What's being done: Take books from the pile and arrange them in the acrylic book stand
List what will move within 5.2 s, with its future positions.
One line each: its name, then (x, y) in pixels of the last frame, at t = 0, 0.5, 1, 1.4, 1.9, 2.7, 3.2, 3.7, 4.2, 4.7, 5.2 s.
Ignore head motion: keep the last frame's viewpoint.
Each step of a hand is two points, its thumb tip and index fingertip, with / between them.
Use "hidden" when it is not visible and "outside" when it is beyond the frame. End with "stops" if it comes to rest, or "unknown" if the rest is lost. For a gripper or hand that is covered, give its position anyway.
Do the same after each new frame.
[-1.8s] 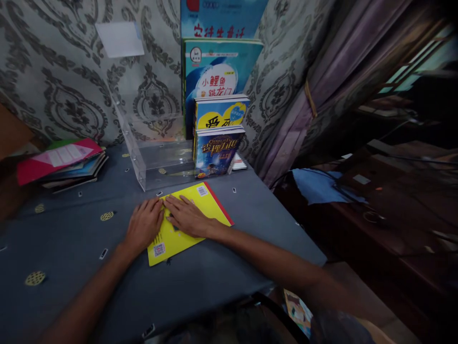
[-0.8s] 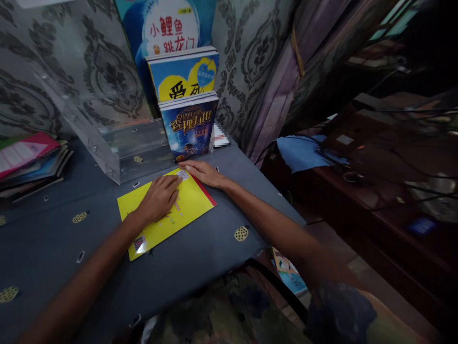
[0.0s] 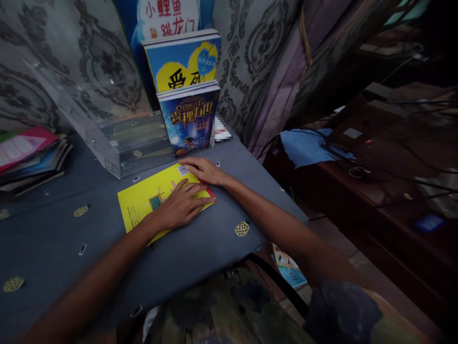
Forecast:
yellow workbook with red bottom stripe: (165, 201) (165, 201) (165, 201) (165, 201) (165, 201) (165, 203) (166, 232) (178, 246) (176, 197) (161, 210) (160, 214)
left hand: (204, 206)/(217, 200) (166, 189)/(169, 179) (133, 199)/(137, 187) (133, 198)/(138, 188) (132, 199)/(138, 188) (133, 200)/(138, 189) (136, 206)/(147, 197) (142, 211)/(156, 201) (117, 198)/(145, 205) (118, 206)/(128, 191) (134, 183)/(137, 179)
right hand: (185, 166)/(175, 163) (185, 168)/(176, 165) (186, 172)/(176, 168) (172, 196)/(165, 184) (150, 262)/(133, 247) (200, 221)/(188, 204) (209, 274)/(191, 260) (224, 267)/(205, 256) (206, 188)/(220, 198) (191, 210)/(201, 216) (182, 244)/(191, 241)

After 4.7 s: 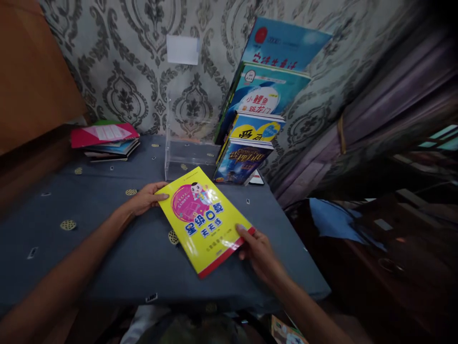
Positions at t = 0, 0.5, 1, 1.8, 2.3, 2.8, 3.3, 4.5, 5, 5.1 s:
yellow workbook with red bottom stripe: (203, 216) (195, 220) stops
left hand: (171, 198)/(175, 190) (180, 186)/(180, 184) (174, 197)/(176, 193) (170, 196)/(175, 192) (173, 196)/(176, 192) (204, 195)/(208, 191) (208, 204)/(220, 204) (210, 252)/(228, 259) stops
right hand: (233, 225)/(232, 237) (216, 251)/(214, 256) (218, 228)/(231, 243) (176, 197)/(175, 187) (212, 184)/(204, 182) (218, 176)/(207, 177) (217, 178)/(207, 178) (213, 181)/(205, 181) (207, 195)/(202, 185) (208, 199)/(201, 189)

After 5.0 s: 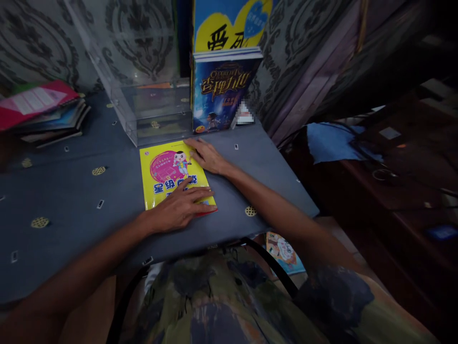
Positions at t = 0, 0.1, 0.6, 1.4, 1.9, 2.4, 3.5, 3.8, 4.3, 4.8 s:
yellow workbook with red bottom stripe: (175, 179) (175, 179) (175, 179) (175, 179) (175, 179) (167, 182) (155, 191) stops
left hand: (198, 208)/(216, 210) (196, 208)/(216, 210) (197, 209)/(216, 210) (187, 183)/(196, 184) (187, 185)/(197, 188) (184, 184)/(186, 171) (191, 180)/(192, 164) (192, 175)/(191, 163) (190, 181)/(188, 176) (187, 176)/(186, 179)
right hand: (187, 153)/(180, 142) (189, 156)/(179, 147) (213, 199)/(198, 186) (186, 248)/(175, 229) (187, 253)/(176, 231) (194, 254)/(187, 229) (201, 145)/(193, 146) (204, 143)/(195, 143) (204, 143)/(198, 150) (208, 139)/(199, 145)

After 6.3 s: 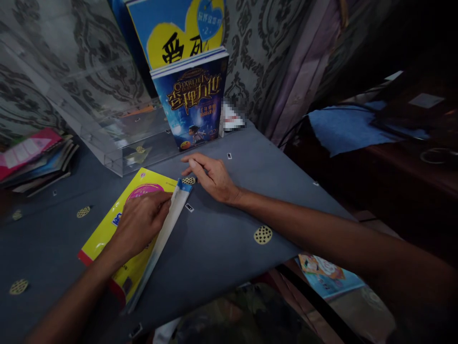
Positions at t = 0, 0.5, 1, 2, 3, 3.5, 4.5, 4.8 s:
yellow workbook with red bottom stripe: (132, 231) (134, 231) (140, 227) (141, 221) (133, 225) (133, 227) (144, 227) (148, 212)
left hand: (170, 200)/(175, 205) (173, 206)/(178, 205) (135, 233)/(139, 212) (135, 235)/(131, 220) (154, 273)/(164, 260) (149, 274)/(163, 261) (136, 203)/(138, 189) (137, 196)/(136, 183)
right hand: (188, 160)/(178, 163) (179, 179)/(185, 190) (185, 190)/(186, 195) (166, 176)/(164, 175) (166, 233)/(158, 233) (164, 255)/(164, 258) (149, 215)/(146, 191) (151, 185)/(157, 165)

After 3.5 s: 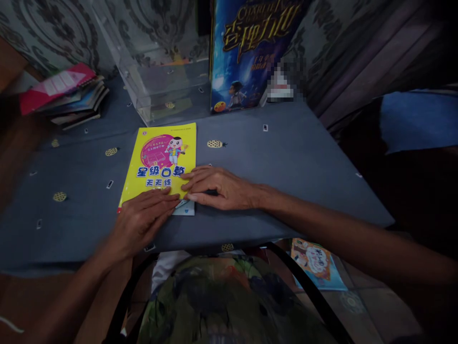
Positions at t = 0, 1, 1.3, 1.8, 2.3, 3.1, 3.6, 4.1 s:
yellow workbook with red bottom stripe: (161, 167) (164, 177) (169, 166) (169, 171) (163, 173) (165, 172) (169, 172) (161, 151)
left hand: (171, 209)/(183, 203) (160, 154)/(163, 142) (160, 150)/(161, 138) (160, 149)/(160, 137) (156, 150)/(157, 139) (139, 139)/(143, 135) unknown
right hand: (187, 197)/(183, 202) (172, 166)/(172, 144) (179, 139)/(187, 121) (173, 174)/(183, 150) (167, 196)/(178, 163) (180, 213)/(178, 174) (182, 202)/(186, 166) (180, 136)/(185, 139)

